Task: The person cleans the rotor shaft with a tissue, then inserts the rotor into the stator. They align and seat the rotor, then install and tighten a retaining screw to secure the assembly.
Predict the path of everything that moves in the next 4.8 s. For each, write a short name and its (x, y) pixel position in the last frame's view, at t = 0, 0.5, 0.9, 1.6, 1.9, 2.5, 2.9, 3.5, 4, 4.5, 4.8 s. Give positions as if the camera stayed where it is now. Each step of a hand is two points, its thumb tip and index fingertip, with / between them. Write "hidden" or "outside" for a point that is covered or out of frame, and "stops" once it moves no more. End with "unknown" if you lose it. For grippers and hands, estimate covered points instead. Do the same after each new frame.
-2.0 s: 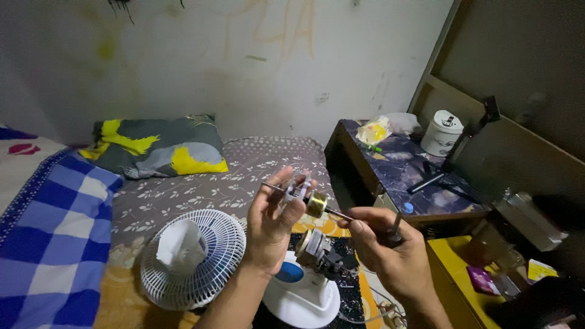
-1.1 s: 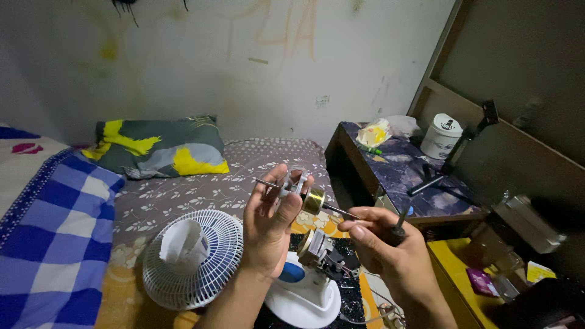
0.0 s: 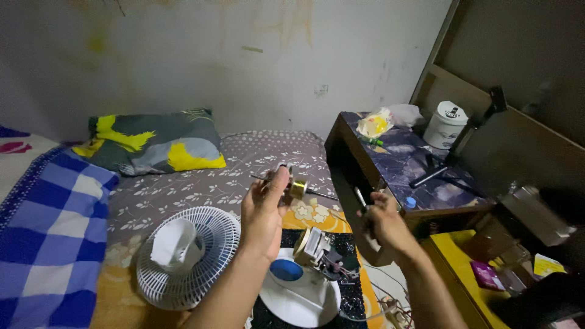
brass rotor with shaft and metal bracket: (292, 187) (310, 197) (320, 182) (346, 142) (350, 139) (352, 152) (351, 133) (356, 132) (363, 131) (360, 123) (360, 109)
yellow and white tissue pack: (375, 123) (375, 123) (375, 123) (375, 123) (375, 123) (419, 136) (417, 118) (418, 153) (420, 169) stops
white tissue: hidden hidden hidden hidden hidden hidden hidden hidden hidden (448, 101) (398, 115)
left hand: (282, 176)/(283, 177) (303, 181)/(301, 180) (313, 165)/(312, 163) (344, 127)/(333, 130) (347, 124)/(336, 130) (350, 136)/(340, 141) (348, 118)/(337, 122) (357, 112)/(351, 120) (363, 112)/(351, 121) (355, 105)/(346, 113) (355, 92)/(345, 101)
right hand: (370, 207)/(374, 196) (345, 244)/(352, 223) (377, 215)/(380, 192) (399, 153)/(401, 141) (394, 147)/(396, 139) (408, 155)/(411, 148) (422, 130)/(425, 116) (422, 187)/(415, 178) (411, 149)/(419, 151) (478, 80)/(464, 89) (429, 98)/(421, 103)

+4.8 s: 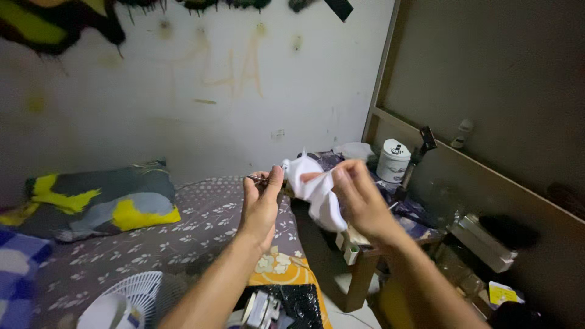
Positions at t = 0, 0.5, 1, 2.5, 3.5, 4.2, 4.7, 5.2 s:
brass rotor with shaft and metal bracket: (283, 183) (238, 221) (246, 231) (246, 254) (238, 257) (244, 255) (240, 251) (238, 258)
white tissue: (315, 190) (261, 249) (274, 258) (273, 284) (257, 279) (273, 273) (282, 234) (258, 295)
left hand: (274, 169)/(270, 175) (216, 208)/(218, 208) (227, 216)/(227, 217) (229, 244)/(227, 239) (217, 242)/(219, 241) (223, 241)/(223, 240) (214, 234)/(218, 237) (216, 245)/(221, 242)
right hand: (339, 174)/(335, 177) (272, 238)/(268, 228) (285, 243)/(280, 232) (280, 238)/(278, 261) (264, 271)/(266, 274) (289, 265)/(281, 260) (304, 250)/(298, 237) (259, 259)/(253, 277)

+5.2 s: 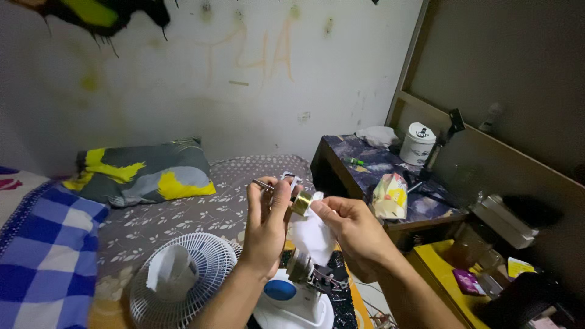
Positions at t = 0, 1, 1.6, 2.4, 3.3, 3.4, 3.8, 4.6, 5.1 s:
brass rotor with shaft and metal bracket: (298, 200) (293, 204) (295, 207) (301, 215) (296, 213) (304, 216) (298, 211) (256, 241) (255, 241)
white tissue: (313, 233) (342, 196) (347, 198) (308, 229) (311, 207) (317, 211) (331, 228) (305, 248) (305, 248)
white fan base with motor stator: (300, 292) (300, 292) (300, 292) (300, 292) (300, 292) (300, 292) (300, 292) (300, 292) (278, 295)
left hand: (280, 188)/(282, 187) (266, 185)/(296, 198) (264, 186)/(277, 199) (289, 204)/(282, 202) (301, 206)/(286, 206) (308, 207)/(294, 203) (279, 200)/(279, 195) (238, 227)/(242, 229) (242, 234)/(242, 229)
right hand: (314, 203)/(307, 219) (366, 209)/(361, 195) (377, 199)/(364, 198) (313, 204)/(304, 212) (308, 208)/(295, 208) (321, 208)/(306, 210) (339, 213)/(328, 210) (328, 252)/(321, 244) (313, 292)/(312, 255)

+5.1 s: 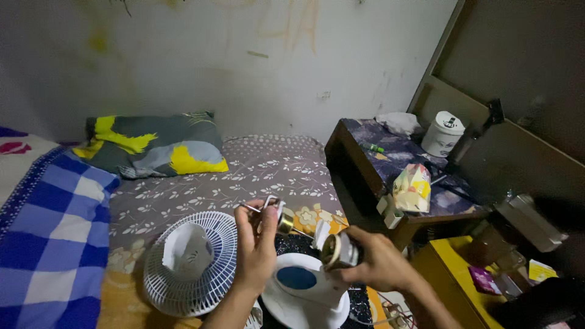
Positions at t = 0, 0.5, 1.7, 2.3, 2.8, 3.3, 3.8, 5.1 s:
brass rotor with shaft and metal bracket: (281, 220) (360, 204) (464, 281) (438, 260) (400, 232) (384, 223) (376, 213) (388, 208)
white fan base with motor stator: (315, 283) (351, 278) (392, 301) (380, 297) (370, 291) stops
left hand: (268, 212)/(267, 206) (375, 218)/(354, 192) outside/(455, 252) (443, 306)/(417, 241) (390, 253)/(383, 190) (382, 232)/(379, 194) (361, 221)/(372, 184) (374, 200)/(386, 177)
right hand: (339, 277)/(338, 238) (401, 270)/(384, 227) (448, 314)/(413, 253) (434, 304)/(407, 243) (407, 281)/(391, 229) (400, 278)/(390, 236) (399, 270)/(387, 222) (409, 263)/(397, 220)

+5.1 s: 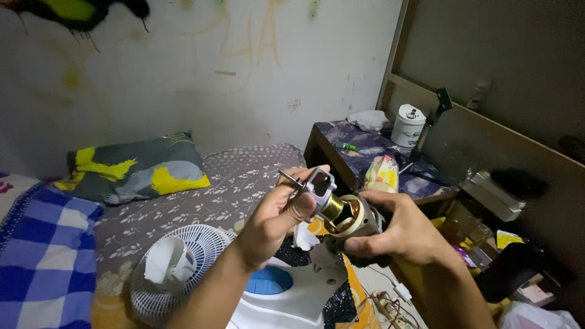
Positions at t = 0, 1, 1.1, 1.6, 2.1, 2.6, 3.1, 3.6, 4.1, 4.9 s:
brass rotor with shaft and metal bracket: (324, 199) (319, 202) (320, 201) (327, 203) (330, 202) (332, 202) (326, 201) (336, 206) (334, 198) (304, 221)
white fan base with motor stator: (313, 274) (316, 271) (315, 271) (320, 281) (322, 279) (322, 278) (323, 279) (322, 282) (322, 269) (308, 266)
left hand: (306, 194)/(325, 173) (305, 194)/(310, 184) (307, 198)/(311, 183) (308, 209)/(321, 183) (323, 219)/(288, 154) (317, 213)/(298, 159) (306, 203)/(296, 160) (330, 226)/(311, 158) (334, 207)/(334, 186) (300, 233)/(289, 205)
right hand: (352, 247)/(344, 211) (345, 242)/(342, 211) (347, 243)/(343, 211) (351, 248)/(343, 217) (357, 249)/(349, 212) (356, 250)/(349, 211) (356, 251)/(347, 213) (358, 254)/(349, 219) (353, 246)/(357, 212) (320, 253)/(324, 221)

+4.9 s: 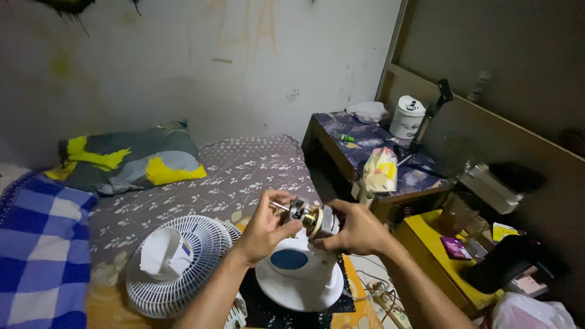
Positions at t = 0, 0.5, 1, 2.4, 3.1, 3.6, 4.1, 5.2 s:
brass rotor with shaft and metal bracket: (303, 214) (293, 230) (299, 232) (297, 240) (298, 236) (297, 239) (298, 238) (299, 233)
white fan base with motor stator: (307, 259) (306, 264) (309, 266) (311, 270) (309, 271) stops
left hand: (299, 225)/(288, 197) (290, 244)/(280, 221) (293, 243)/(285, 212) (311, 263)/(311, 221) (305, 265)/(308, 230) (293, 263)/(302, 218) (290, 260)/(311, 219) (302, 249)/(305, 229)
right hand: (319, 246)/(324, 214) (313, 258)/(318, 224) (334, 269)/(329, 222) (324, 264)/(324, 230) (322, 264)/(317, 219) (322, 258)/(321, 223) stops

